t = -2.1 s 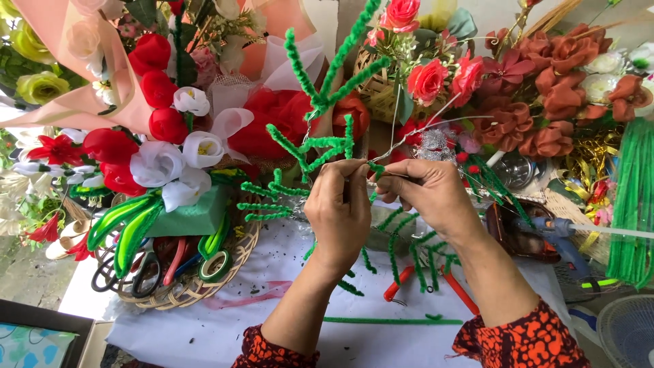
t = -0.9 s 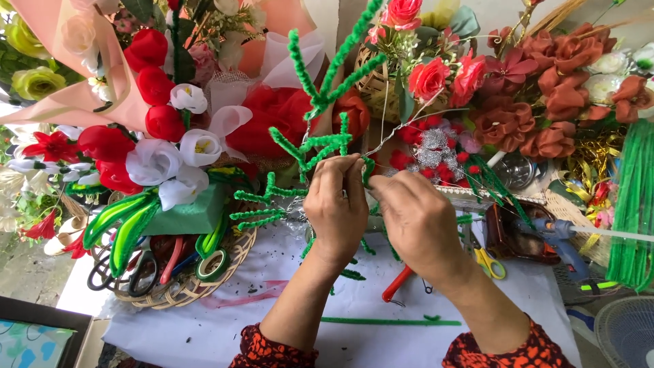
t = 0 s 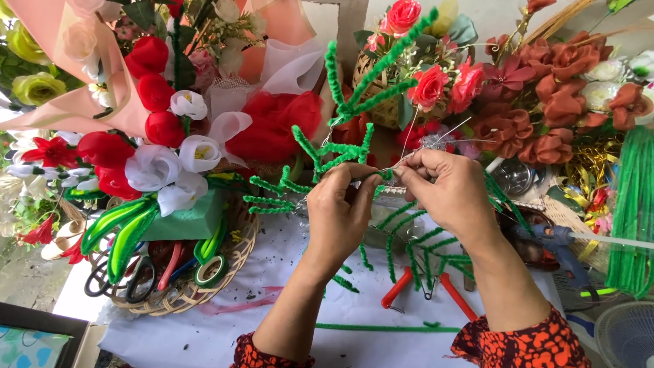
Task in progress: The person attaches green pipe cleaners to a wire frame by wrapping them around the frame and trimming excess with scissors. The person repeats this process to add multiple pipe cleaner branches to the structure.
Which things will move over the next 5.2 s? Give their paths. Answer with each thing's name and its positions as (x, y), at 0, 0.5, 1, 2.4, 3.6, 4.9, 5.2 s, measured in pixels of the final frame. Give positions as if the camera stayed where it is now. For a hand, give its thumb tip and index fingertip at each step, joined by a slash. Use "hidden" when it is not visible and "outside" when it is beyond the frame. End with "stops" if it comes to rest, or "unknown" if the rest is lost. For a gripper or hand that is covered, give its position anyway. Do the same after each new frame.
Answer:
green pipe cleaner: (388, 174) (385, 175) (384, 190) (400, 165) (395, 170) (391, 172) (389, 177)
wire tree frame with green branches: (337, 167) (332, 169) (322, 166) (334, 167) (336, 166) (328, 168) (327, 165)
left hand: (377, 174)/(374, 172) (382, 176)/(369, 175) (371, 169)/(358, 171) (366, 172)/(372, 169) (384, 175)/(369, 173) stops
right hand: (398, 169)/(398, 169) (395, 177)/(387, 176) (388, 202)/(382, 195) (402, 156)/(399, 163) (407, 170)/(405, 165) (403, 157)/(399, 161) (398, 175)/(397, 172)

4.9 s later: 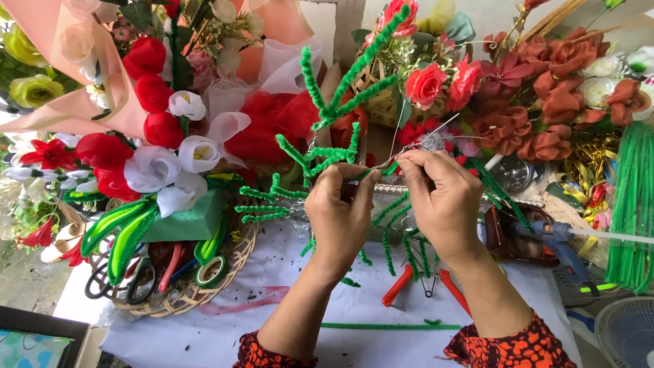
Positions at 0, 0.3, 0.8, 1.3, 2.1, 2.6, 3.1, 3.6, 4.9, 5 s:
green pipe cleaner: (390, 170) (388, 176) (382, 187) (388, 171) (392, 178) (384, 175) (395, 174) (399, 197) (407, 180) (405, 180)
right hand: (402, 155)/(398, 159) (398, 173)/(397, 170) (387, 198)/(383, 199) (398, 164)/(394, 163) (401, 175)/(394, 171) (392, 179)/(390, 181) (411, 163)/(404, 163) (392, 197)/(387, 194) (413, 170)/(410, 166) (414, 167)/(410, 166)

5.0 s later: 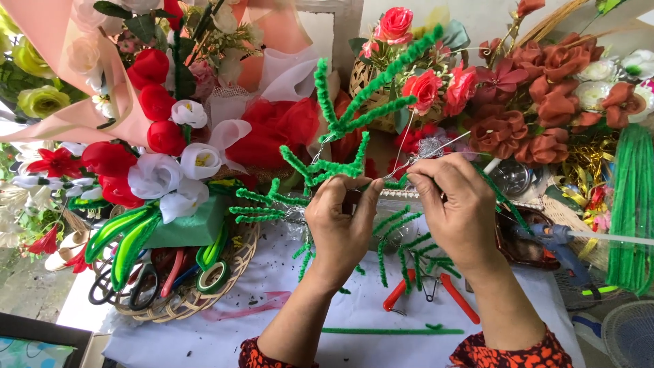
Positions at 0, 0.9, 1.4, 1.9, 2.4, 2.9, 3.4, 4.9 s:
green pipe cleaner: (403, 183) (396, 185) (395, 183) (400, 183) (400, 180) (393, 186) (402, 207) (402, 211)
wire tree frame with green branches: (330, 177) (327, 175) (328, 173) (333, 165) (330, 164) (324, 175) (330, 200) (327, 210)
left hand: (379, 180)/(367, 184) (377, 179)/(367, 183) (374, 178)/(367, 182) (372, 175)/(376, 176) (358, 172)/(367, 163) (364, 195)/(350, 170) (389, 209)/(389, 201) (380, 204)/(381, 195)
right hand: (412, 171)/(408, 170) (412, 181)/(407, 182) (407, 174)/(396, 182) (411, 177)/(404, 183) (412, 178)/(404, 180) (402, 179)/(395, 183) (409, 200)/(402, 201) (410, 201)/(400, 207)

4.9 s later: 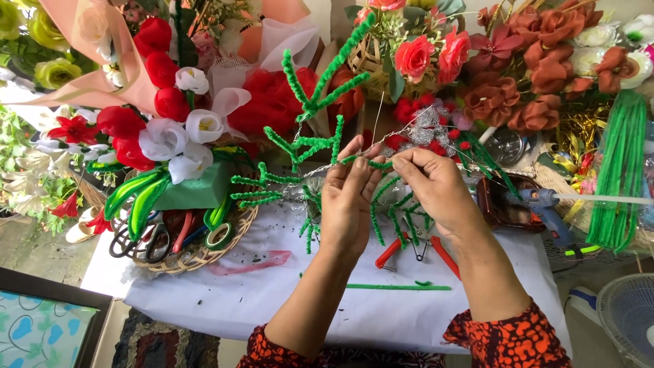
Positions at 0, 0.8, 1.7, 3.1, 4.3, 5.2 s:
green pipe cleaner: (384, 166) (410, 168) (417, 156) (409, 150) (415, 155) (410, 151)
red-handled cutters: (418, 246) (418, 246) (417, 250) (456, 267) (412, 175) (406, 175)
wire tree frame with green branches: (315, 164) (320, 164) (324, 156) (317, 145) (323, 145) (323, 140)
left hand: (362, 156)/(366, 150) (391, 171)/(390, 164) (388, 153)/(397, 147) (373, 142)/(383, 139) (386, 145)/(390, 150) (381, 144)/(386, 156)
right hand: (392, 157)/(383, 163) (421, 178)/(430, 155) (379, 252)/(426, 223) (456, 286)/(463, 251) (405, 188)/(417, 156) (402, 190)/(410, 169)

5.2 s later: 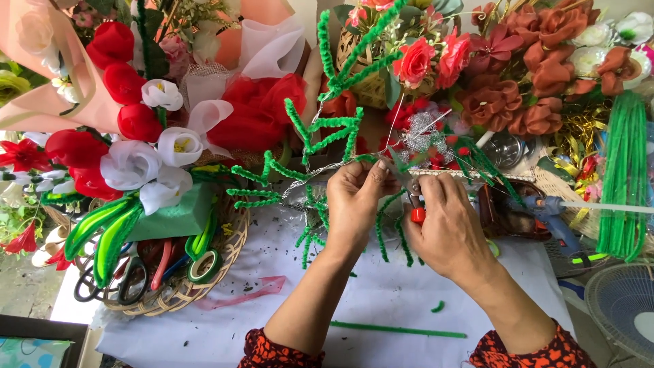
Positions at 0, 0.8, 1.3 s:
green pipe cleaner: (419, 170) (413, 165) (365, 158)

